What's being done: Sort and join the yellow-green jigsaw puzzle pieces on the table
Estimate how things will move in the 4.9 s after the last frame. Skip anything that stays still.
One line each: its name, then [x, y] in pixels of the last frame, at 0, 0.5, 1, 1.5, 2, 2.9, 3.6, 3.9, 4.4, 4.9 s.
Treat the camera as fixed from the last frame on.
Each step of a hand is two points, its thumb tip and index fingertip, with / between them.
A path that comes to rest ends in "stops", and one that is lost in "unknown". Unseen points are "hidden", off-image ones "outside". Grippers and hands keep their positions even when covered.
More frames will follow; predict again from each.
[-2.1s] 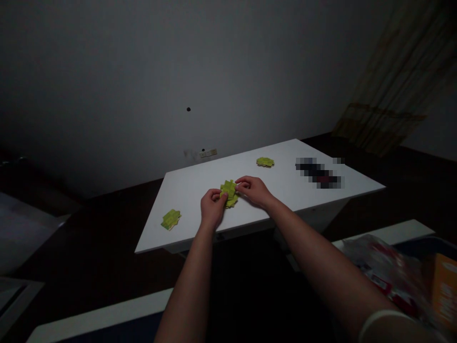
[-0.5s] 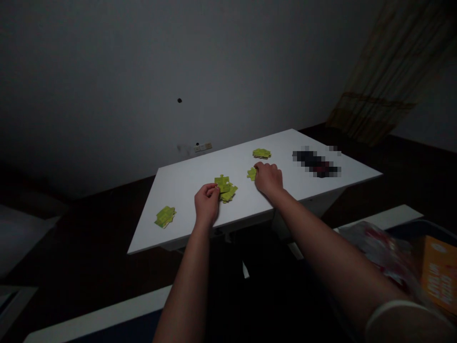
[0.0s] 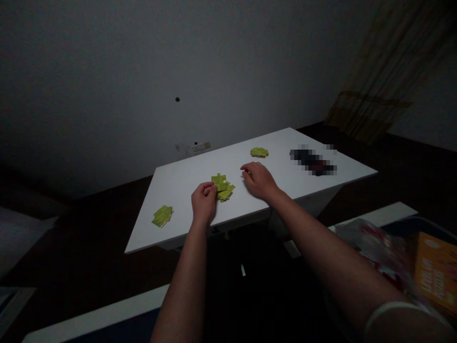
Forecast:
yellow-green puzzle piece: [219, 181] [229, 182] [234, 174] [229, 167] stops
left hand: [218, 185]/[215, 185] [224, 186]/[218, 179] [220, 185]/[216, 181] [212, 191]/[212, 183] [224, 196]/[220, 179] [223, 193]/[218, 177] [220, 188]/[218, 179] [223, 190]/[222, 185] [213, 194]/[214, 184] [226, 198]/[226, 185]
right hand: [245, 172]/[240, 171] [233, 183]/[231, 180] [238, 173]/[239, 170] [232, 166]/[231, 168] [229, 183]/[225, 187] [229, 189]/[228, 188] [231, 179]/[230, 173] [229, 181]/[227, 176] [234, 187]/[233, 190] [232, 191]/[228, 188]

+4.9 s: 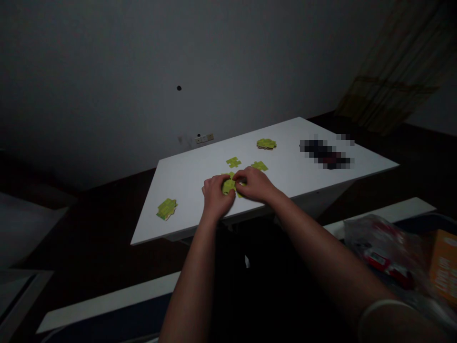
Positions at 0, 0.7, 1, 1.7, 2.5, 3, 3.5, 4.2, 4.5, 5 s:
stack of yellow-green puzzle pieces: [228, 186] [225, 185] [226, 185] [226, 185] [225, 183] [224, 182] [222, 180] [224, 179] stops
yellow-green puzzle piece: hidden [228, 180] [228, 180] [235, 172] [231, 162] stops
left hand: [231, 191]/[231, 178] [225, 183]/[224, 175] [224, 183]/[223, 176] [222, 181]/[221, 174] [221, 190]/[219, 176] [223, 188]/[221, 176] [220, 184]/[217, 175] [222, 184]/[220, 176] [223, 184]/[220, 175] [218, 181]/[218, 176]
right hand: [238, 185]/[233, 182] [236, 180]/[233, 179] [236, 181]/[233, 179] [244, 170]/[240, 165] [236, 169]/[232, 163] [233, 183]/[230, 183] [231, 186]/[227, 177] [229, 183]/[223, 178] [233, 180]/[230, 179] [235, 175]/[231, 175]

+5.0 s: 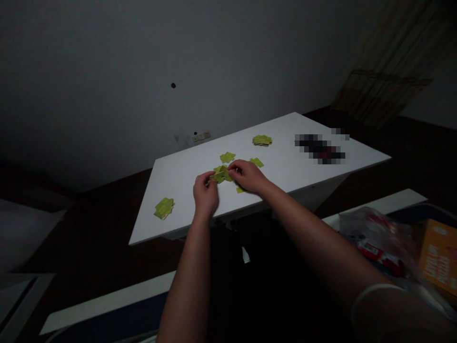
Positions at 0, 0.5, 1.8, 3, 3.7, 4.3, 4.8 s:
yellow-green puzzle piece: hidden hidden [229, 176] [231, 178] [235, 189] stops
left hand: [214, 180]/[214, 174] [218, 178]/[216, 174] [217, 180]/[217, 176] [224, 181]/[224, 179] [221, 180]/[222, 179] [212, 180]/[213, 176] [215, 179]/[212, 172]
right hand: [230, 173]/[226, 173] [228, 173]/[225, 169] [229, 178]/[231, 173] [235, 171]/[230, 170] [236, 174]/[232, 172] [220, 181]/[219, 172] [227, 169]/[223, 164]

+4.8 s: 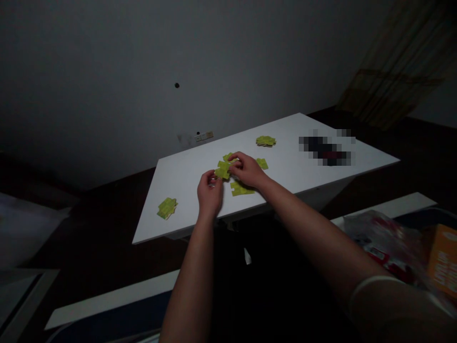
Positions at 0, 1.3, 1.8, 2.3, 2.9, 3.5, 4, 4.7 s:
stack of yellow-green puzzle pieces: [223, 171] [222, 176] [222, 174] [221, 174] [221, 177] stops
yellow-green puzzle piece: hidden [221, 182] [216, 184] [206, 183] [208, 184] hidden hidden hidden
left hand: [219, 179]/[215, 172] [221, 178]/[216, 173] [215, 183]/[214, 177] [203, 185]/[204, 187] [216, 186]/[210, 177] [220, 184]/[212, 178] [219, 185]/[212, 177] [212, 180]/[206, 176]
right hand: [230, 170]/[227, 164] [227, 178]/[225, 178] [232, 169]/[229, 169] [228, 175]/[224, 171] [229, 178]/[225, 175] [225, 180]/[223, 173] [227, 178]/[222, 169] [223, 179]/[219, 178]

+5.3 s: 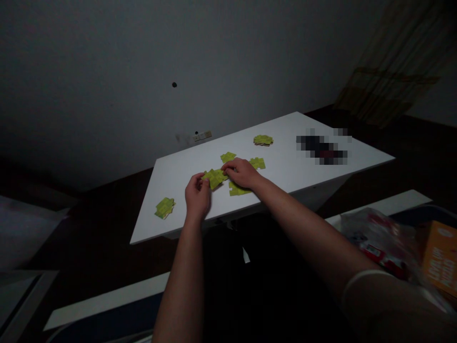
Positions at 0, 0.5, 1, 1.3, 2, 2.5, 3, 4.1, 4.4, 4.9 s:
yellow-green puzzle piece: [212, 179] [214, 181] [225, 187] [225, 191] stops
yellow-green puzzle piece: hidden hidden hidden [218, 170] [214, 180] [208, 178] [209, 182] [201, 185] hidden hidden
left hand: [208, 179]/[205, 175] [208, 179]/[207, 175] [220, 186]/[219, 182] [217, 182]/[216, 181] [210, 179]/[211, 176] [209, 180]/[206, 177] [202, 181]/[205, 176] [206, 184]/[207, 180] [209, 179]/[207, 173] [210, 179]/[208, 176]
right hand: [226, 171]/[220, 173] [223, 178]/[217, 171] [227, 167]/[224, 165] [226, 165]/[222, 163] [221, 177]/[217, 176] [225, 171]/[222, 171] [225, 175]/[222, 172] [224, 175]/[225, 171] [221, 174]/[220, 170] [219, 176]/[215, 175]

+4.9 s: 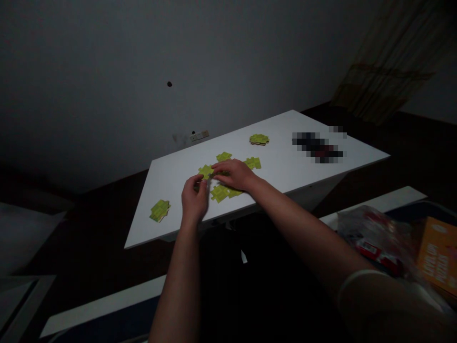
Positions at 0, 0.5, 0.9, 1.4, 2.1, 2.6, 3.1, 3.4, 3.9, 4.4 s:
stack of yellow-green puzzle pieces: [210, 171] [217, 172] [218, 173] [219, 174] [218, 172] [217, 173] [217, 173] [215, 177] [215, 178] [221, 174]
yellow-green puzzle piece: [206, 171] [209, 179] [208, 179] [206, 179] [207, 185] [211, 185] [217, 192] stops
yellow-green puzzle piece: hidden hidden hidden hidden hidden [216, 173] [216, 173] [211, 177] [212, 178] [204, 179]
right hand: [215, 177]/[210, 175] [222, 170]/[215, 167] [224, 170]/[218, 166] [221, 177]/[219, 172] [226, 173]/[219, 170] [224, 169]/[220, 167] [224, 169]/[219, 166] [220, 171]/[216, 171] [220, 172]/[216, 172] [224, 166]/[220, 166]

